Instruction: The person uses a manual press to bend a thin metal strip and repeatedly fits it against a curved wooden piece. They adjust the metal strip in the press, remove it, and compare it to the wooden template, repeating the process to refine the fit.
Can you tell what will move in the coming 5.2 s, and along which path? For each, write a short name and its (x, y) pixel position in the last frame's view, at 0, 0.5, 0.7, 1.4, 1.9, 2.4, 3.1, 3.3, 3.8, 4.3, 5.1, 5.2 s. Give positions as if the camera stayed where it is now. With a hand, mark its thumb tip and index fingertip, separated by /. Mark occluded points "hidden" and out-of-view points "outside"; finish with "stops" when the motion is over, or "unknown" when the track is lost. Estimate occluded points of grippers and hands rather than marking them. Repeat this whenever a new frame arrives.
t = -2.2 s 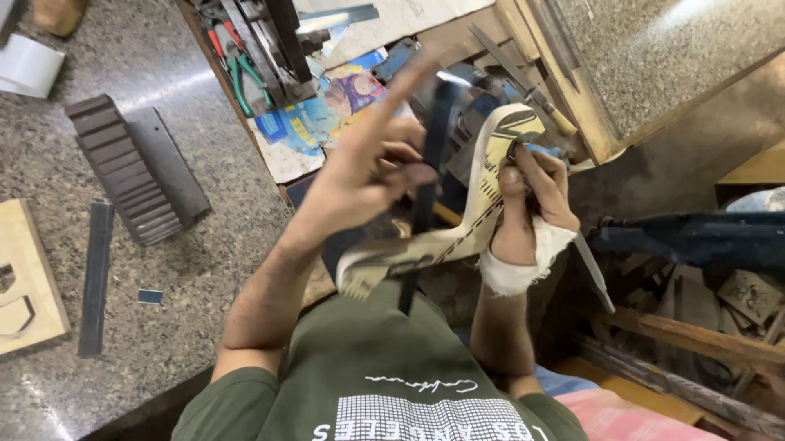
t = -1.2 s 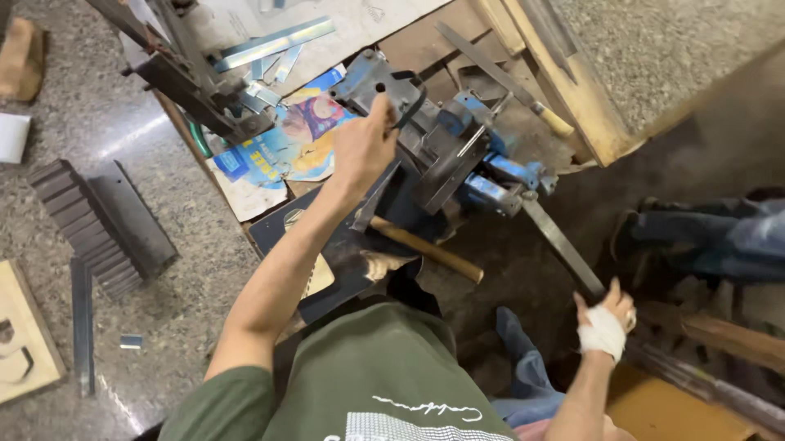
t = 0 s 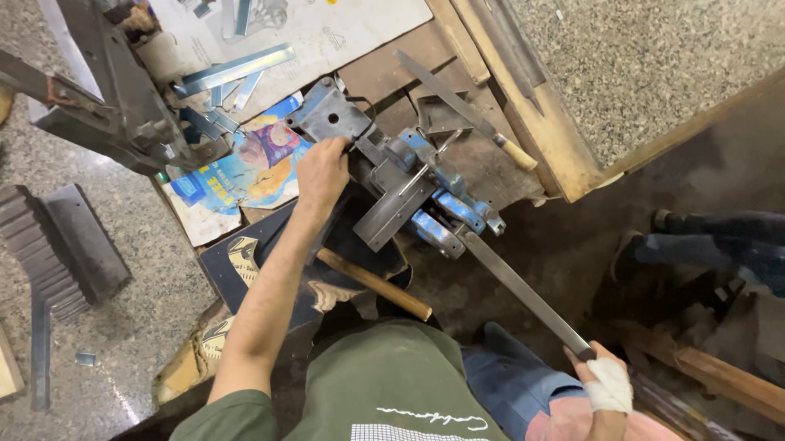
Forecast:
bent blue steel strip: (353, 142) (356, 137) (359, 137) (327, 226) (196, 287) outside outside outside outside (70, 344) (97, 364) (122, 356)
curved plywood template: (245, 260) (245, 260) (245, 260) (245, 260) (245, 260) (221, 289) (9, 431) outside (90, 419) (95, 412) outside (57, 437)
long steel press lever: (527, 296) (532, 295) (535, 296) (533, 299) (497, 325) stops
left hand: (348, 155)/(347, 143) (344, 155)/(351, 142) (341, 161)/(353, 142) (332, 207)/(326, 161) (134, 267)/(124, 251) outside outside outside (3, 375)/outside (73, 377)/(57, 304) (92, 357)/(161, 288) (116, 350)/(185, 285)
right hand: (568, 349)/(586, 358) (572, 350)/(590, 355) (576, 352)/(595, 355) (555, 340)/(577, 324) (252, 322)/(247, 305) (208, 274)/(221, 250) (23, 403)/outside (25, 419)/outside (92, 370)/(96, 312) (124, 369)/(119, 320) (153, 347)/(62, 325) (197, 336)/(104, 313)

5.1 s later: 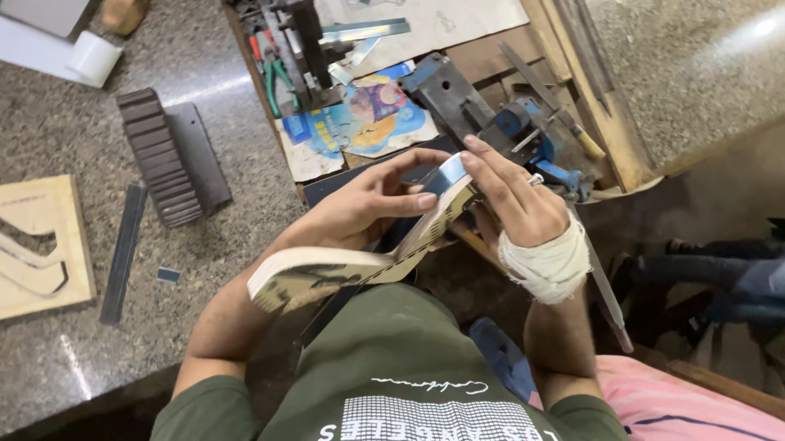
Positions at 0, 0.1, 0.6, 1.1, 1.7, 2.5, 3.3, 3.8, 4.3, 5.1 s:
bent blue steel strip: (411, 214) (414, 217) (416, 217) (425, 230) (440, 242) (450, 255) (267, 210) (365, 177) (458, 131) (491, 109)
curved plywood template: (392, 263) (395, 264) (388, 272) (407, 266) (425, 279) (443, 299) (377, 261) (357, 253) stops
long steel press lever: (602, 279) (602, 279) (602, 279) (602, 279) (602, 279) (602, 279) (602, 279) (602, 279) (580, 268) (597, 281)
left hand: (431, 199)/(450, 165) (439, 200)/(458, 169) (428, 209)/(443, 187) (413, 220)/(429, 212) (398, 283)/(400, 266) (412, 289)/(443, 267) (275, 214)/(275, 187) (352, 213)/(356, 182) (437, 164)/(447, 136) (473, 128)/(486, 106)
right hand: (463, 203)/(467, 152) (487, 201)/(471, 156) (477, 214)/(461, 177) (500, 229)/(494, 178) (519, 226)/(538, 195) (534, 231)/(559, 208) (432, 243)/(434, 213) (452, 239)/(473, 211) (581, 307)/(621, 294) (614, 325)/(624, 341)

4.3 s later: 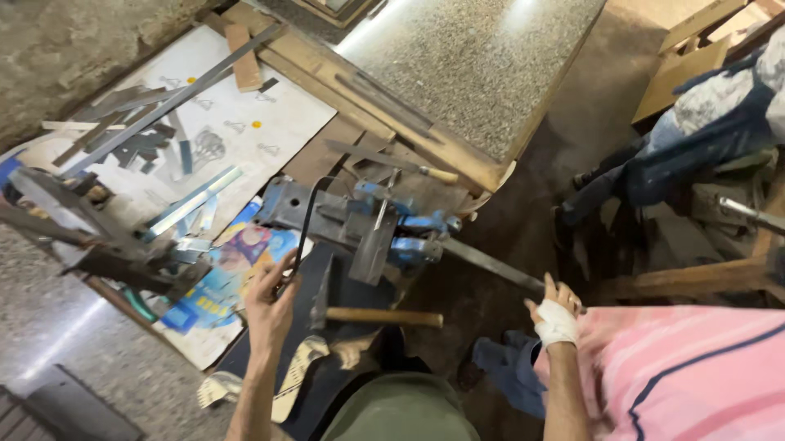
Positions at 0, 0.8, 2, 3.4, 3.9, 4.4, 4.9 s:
bent blue steel strip: (302, 239) (338, 188) (343, 188) (339, 180) stops
long steel press lever: (500, 269) (529, 264) (523, 274) (519, 280) (521, 283) (522, 279) (518, 273)
left hand: (299, 277)/(293, 249) (331, 212)/(331, 188) (330, 211)/(336, 190) (329, 202)/(332, 189) (331, 196)/(334, 184) (322, 211)/(332, 189) (309, 199)/(328, 184)
right hand: (525, 301)/(548, 272) (564, 297)/(581, 305) (571, 290)/(587, 293) (580, 293)/(593, 291) (580, 295)/(593, 292) (581, 292)/(593, 286) (590, 292)/(601, 282)

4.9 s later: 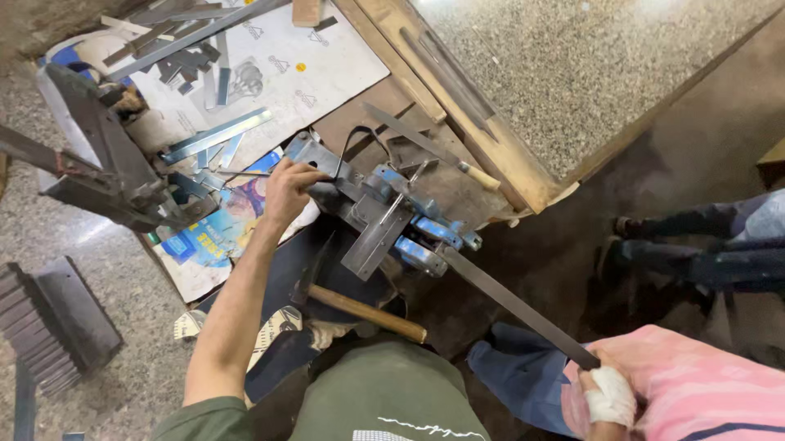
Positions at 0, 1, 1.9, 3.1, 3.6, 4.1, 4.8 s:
bent blue steel strip: (337, 174) (175, 400) (94, 412) (245, 325) (246, 324) (250, 324) (242, 329)
curved plywood template: (260, 343) (260, 343) (268, 279) (266, 306) (263, 308) (261, 305) (249, 305)
long steel press lever: (522, 309) (502, 314) stops
left hand: (305, 185)/(327, 173) (183, 385)/(187, 351) (87, 413)/(93, 400) (217, 326)/(216, 319) (219, 321)/(220, 312) (225, 319)/(224, 312) (215, 333)/(207, 329)
right hand: (596, 357)/(614, 350) (240, 356)/(231, 356) (232, 337)/(232, 337) (294, 357)/(282, 325) (296, 360)/(285, 329) stops

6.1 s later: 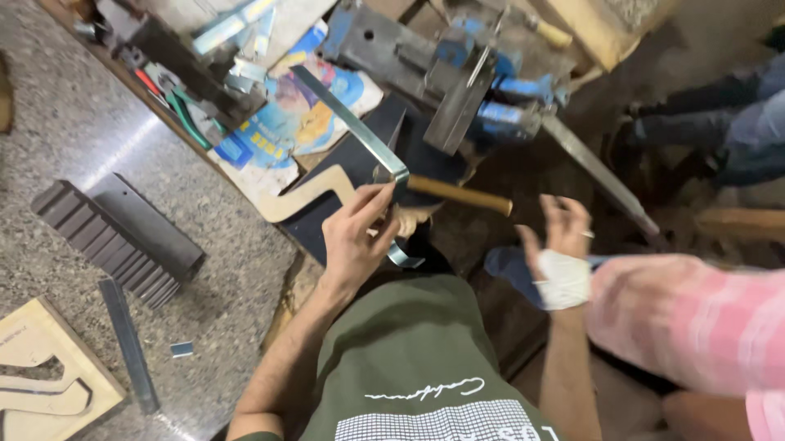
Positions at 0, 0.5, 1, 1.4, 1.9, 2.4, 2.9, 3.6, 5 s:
bent blue steel strip: (400, 175) (372, 80) (380, 62) (377, 56) (382, 64) (395, 76) (265, 275) (281, 272) (338, 236)
curved plywood template: (334, 180) (334, 180) (334, 180) (334, 180) (334, 180) (334, 180) (301, 206) (351, 149) (389, 190)
long steel press lever: (599, 175) (573, 196) (563, 202) (565, 199) (571, 196) (566, 178) (591, 197) stops
left hand: (396, 213)/(395, 182) (381, 78)/(383, 56) (372, 77)/(376, 61) (374, 78)/(375, 70) (368, 78)/(378, 67) (382, 112)/(389, 79) (274, 285)/(249, 265) (277, 288)/(294, 245) (355, 239)/(361, 218)
right hand: (521, 230)/(547, 200) (599, 224)/(616, 223) (609, 227)/(622, 229) (622, 234)/(630, 233) (618, 230)/(624, 226) (593, 195)/(600, 183) (323, 259)/(312, 217) (364, 197)/(351, 172) (396, 252)/(388, 207)

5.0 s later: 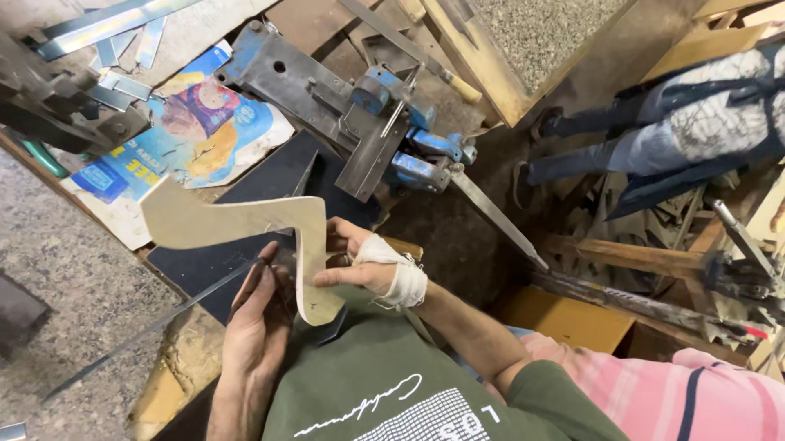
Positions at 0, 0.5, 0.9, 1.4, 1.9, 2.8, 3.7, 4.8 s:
bent blue steel strip: (245, 267) (274, 268) (275, 288) (283, 278) (274, 263) (282, 266) (277, 276) (249, 281)
curved plywood template: (307, 214) (335, 220) (335, 238) (329, 240) (323, 223) (331, 227) (336, 232) hidden
wooden-handled hammer: (380, 243) (380, 243) (380, 243) (380, 243) (380, 243) (380, 243) (380, 243) (394, 257)
left hand: (266, 270)/(273, 245) (298, 273)/(304, 254) (312, 284)/(319, 268) (313, 285)/(325, 272) (316, 278)/(316, 260) (322, 280)/(324, 262) (324, 288)/(318, 267) (256, 327)/(269, 309)
right hand: (316, 283)/(305, 233) (339, 299)/(336, 218) (342, 318)/(335, 236) (344, 316)/(339, 239) (340, 295)/(330, 223) (346, 301)/(337, 228) (351, 309)/(346, 233) (379, 256)/(379, 242)

